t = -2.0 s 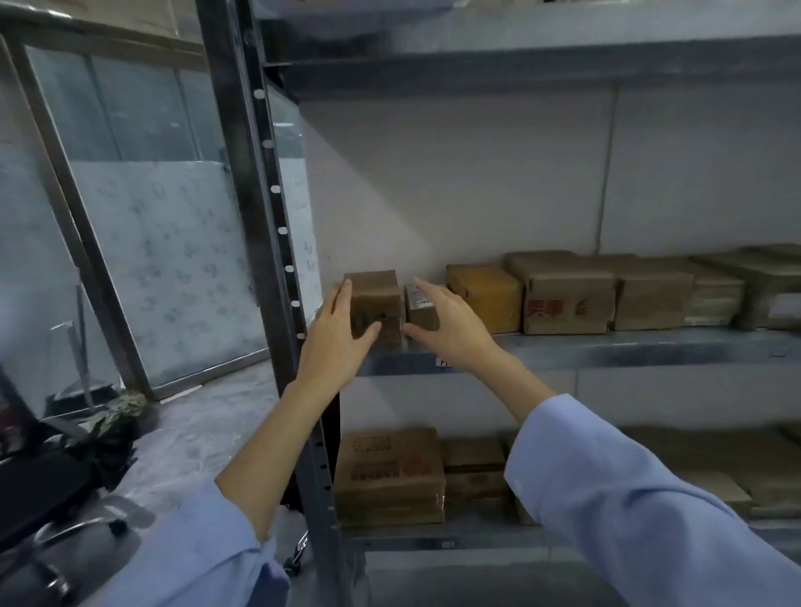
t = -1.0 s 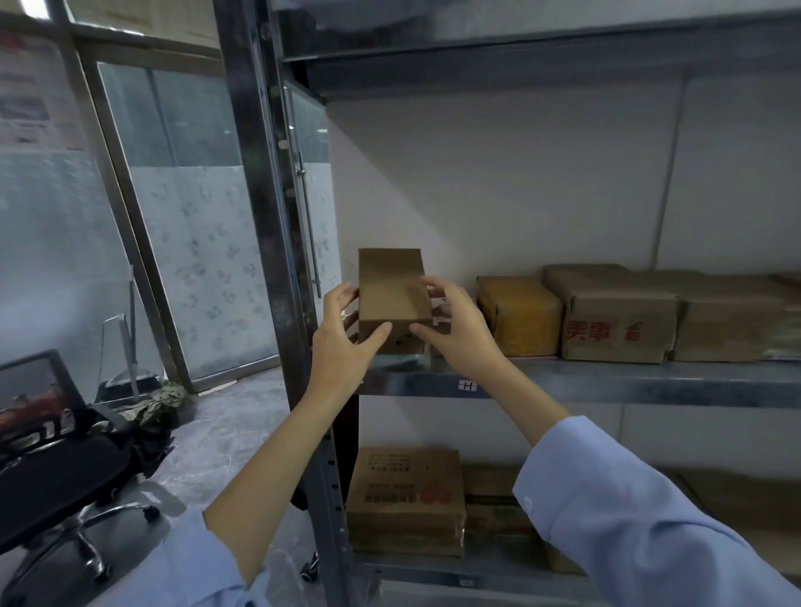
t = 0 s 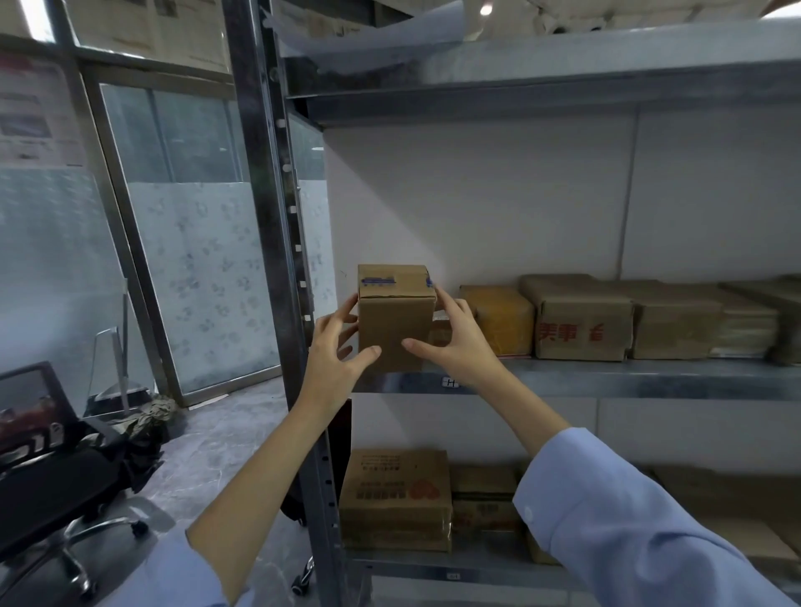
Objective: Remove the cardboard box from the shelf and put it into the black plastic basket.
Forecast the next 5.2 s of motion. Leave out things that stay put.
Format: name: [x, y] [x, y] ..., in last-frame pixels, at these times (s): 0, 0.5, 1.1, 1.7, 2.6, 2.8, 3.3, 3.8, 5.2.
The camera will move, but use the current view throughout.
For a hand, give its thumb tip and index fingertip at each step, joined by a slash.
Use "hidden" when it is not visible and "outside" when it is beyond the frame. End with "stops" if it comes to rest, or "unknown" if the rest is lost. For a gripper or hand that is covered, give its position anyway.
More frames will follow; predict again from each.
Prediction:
cardboard box with blue note: [396, 315] [392, 320] [393, 320] [407, 337] [406, 339] [399, 337] [416, 333] [419, 348] [396, 360]
left hand: [380, 342]/[359, 296] [381, 348]/[355, 317] [384, 357]/[353, 308] [377, 365]/[363, 319] [385, 360]/[355, 310] [377, 357]/[347, 317] [380, 366]/[356, 318] [377, 376]/[355, 325] [385, 415]/[358, 358]
right hand: [402, 337]/[430, 277] [402, 334]/[429, 302] [402, 364]/[420, 294] [416, 364]/[430, 312] [456, 363]/[470, 317] [453, 353]/[462, 319] [432, 358]/[456, 303] [448, 362]/[464, 311] [429, 390]/[432, 339]

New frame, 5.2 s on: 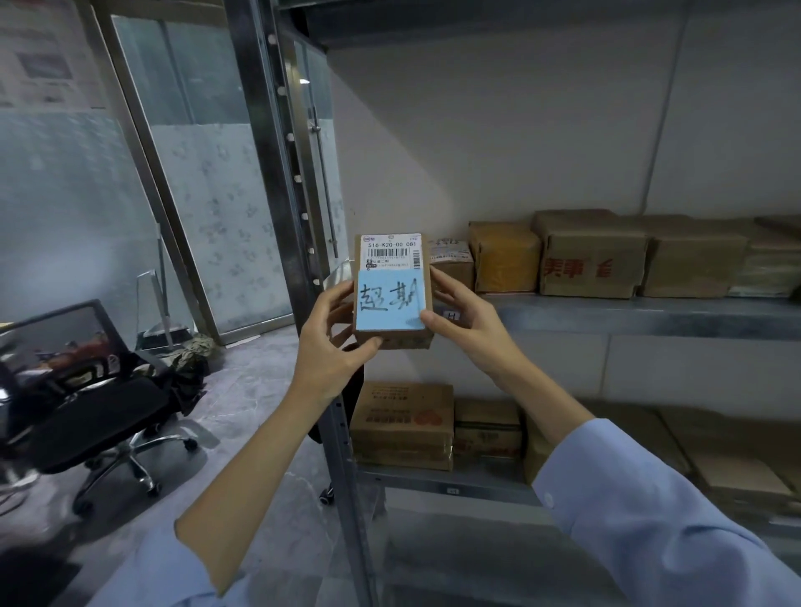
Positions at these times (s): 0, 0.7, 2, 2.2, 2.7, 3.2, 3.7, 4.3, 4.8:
cardboard box with blue note: [392, 289] [468, 383] hidden hidden hidden hidden hidden hidden hidden
left hand: [381, 340]/[356, 286] [442, 444]/[423, 375] unknown
right hand: [420, 316]/[429, 269] [447, 450]/[506, 371] unknown

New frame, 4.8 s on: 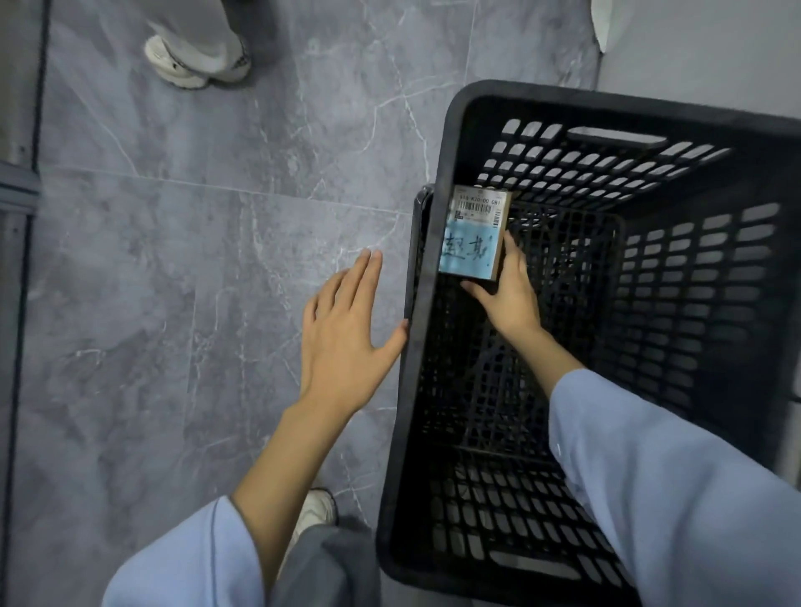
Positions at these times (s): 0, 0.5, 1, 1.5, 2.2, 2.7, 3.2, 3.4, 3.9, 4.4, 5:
left hand: [406, 316]/[374, 253] [338, 354]/[283, 271] outside unknown
right hand: [465, 282]/[505, 232] [491, 282]/[522, 224] outside unknown

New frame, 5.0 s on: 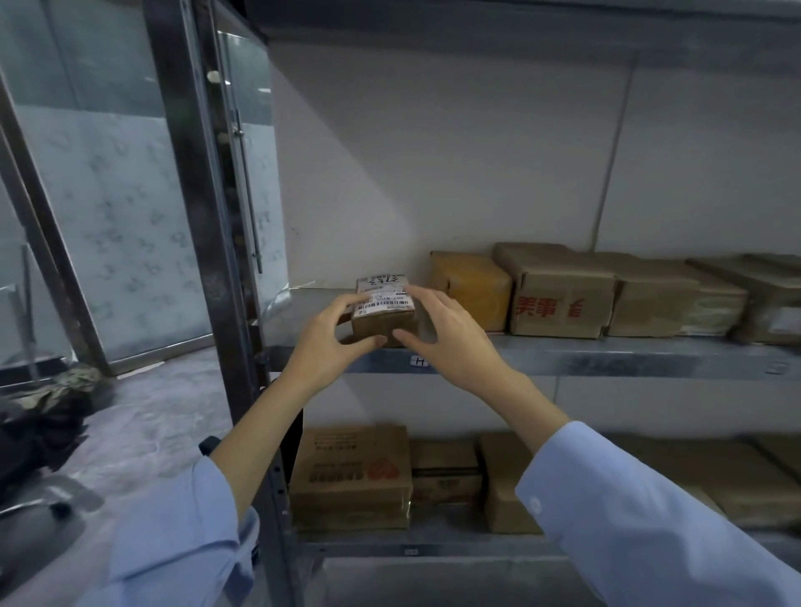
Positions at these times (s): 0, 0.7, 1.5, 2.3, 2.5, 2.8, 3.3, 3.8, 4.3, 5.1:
small cardboard box with white label: [383, 308] [376, 271] [364, 270] [374, 272] [373, 268] [377, 266] [384, 268] [385, 310] [384, 307] [405, 296]
left hand: [383, 339]/[371, 296] [379, 322]/[344, 258] [363, 316]/[328, 251] [367, 307]/[337, 259] [371, 321]/[341, 267] [374, 315]/[341, 260] [368, 297]/[344, 258] [375, 324]/[360, 290] [380, 324]/[364, 291] [399, 308]/[385, 280]
right hand: [397, 330]/[405, 282] [391, 321]/[405, 253] [370, 314]/[396, 232] [378, 310]/[394, 257] [382, 323]/[403, 264] [379, 319]/[406, 255] [383, 308]/[414, 251] [389, 321]/[399, 286] [398, 310]/[404, 288] [481, 285]/[500, 241]

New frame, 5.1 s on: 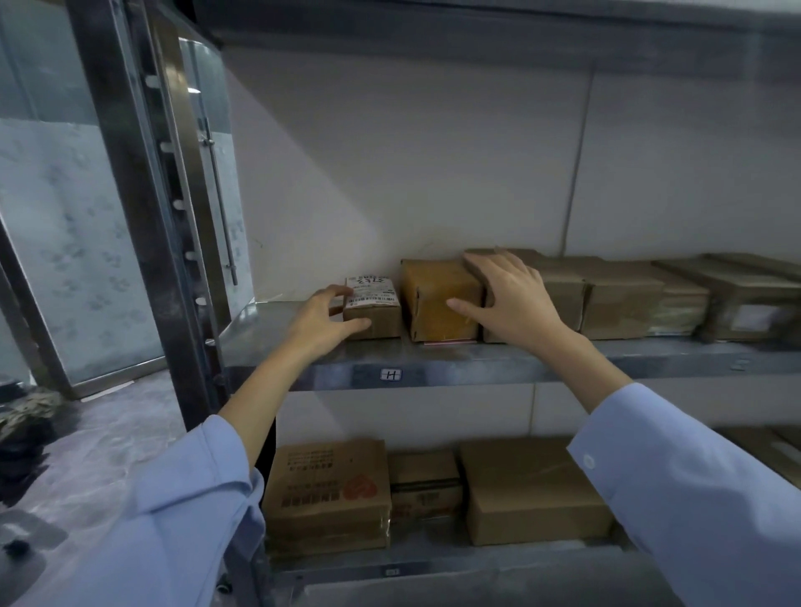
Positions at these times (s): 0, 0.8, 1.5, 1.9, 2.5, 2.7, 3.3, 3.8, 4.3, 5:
small cardboard box with white label: [372, 308] [432, 305] stops
yellow-taped box with pink note: [441, 299] [445, 300] [441, 282] [447, 242] [441, 229] [440, 228] [432, 238] [433, 243] [433, 249] [404, 255]
left hand: [368, 320]/[353, 291] [443, 307]/[416, 267] [439, 307]/[411, 260] [447, 282]/[410, 225] [431, 271]/[391, 222] [435, 273]/[391, 210] [424, 271]/[384, 222] [413, 281]/[390, 237] [401, 274]/[386, 232] [372, 266]/[340, 225]
right hand: [449, 294]/[468, 249] [460, 308]/[467, 261] [461, 300]/[467, 252] [467, 272]/[480, 238] [450, 273]/[475, 220] [442, 270]/[482, 201] [436, 274]/[468, 230] [424, 282]/[457, 224] [436, 279]/[457, 227] [453, 272]/[471, 225]

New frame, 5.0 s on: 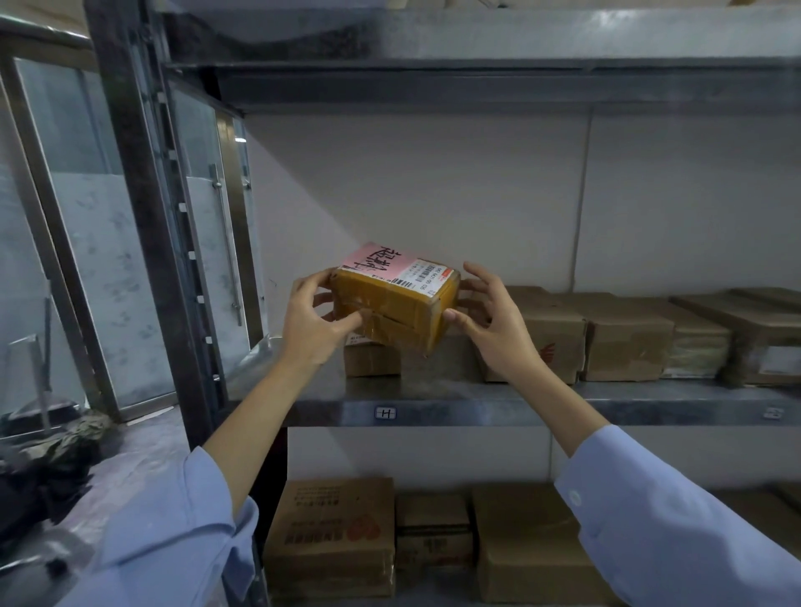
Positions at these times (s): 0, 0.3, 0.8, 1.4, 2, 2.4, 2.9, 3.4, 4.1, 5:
yellow-taped box with pink note: [396, 297] [385, 291] [378, 290] [401, 305] [387, 311] [374, 297] [396, 292] [499, 346] hidden hidden
left hand: [368, 306]/[339, 268] [356, 307]/[327, 273] [344, 309]/[318, 269] [347, 326]/[330, 281] [360, 359]/[347, 294] [361, 348]/[337, 278] [389, 339]/[355, 279] [479, 407]/[447, 335] unknown
right hand: [443, 313]/[464, 266] [443, 308]/[450, 273] [437, 288]/[439, 263] [419, 331]/[446, 263] [421, 326]/[440, 267] [414, 309]/[431, 268] [440, 309]/[438, 278] [496, 405]/[540, 329] unknown

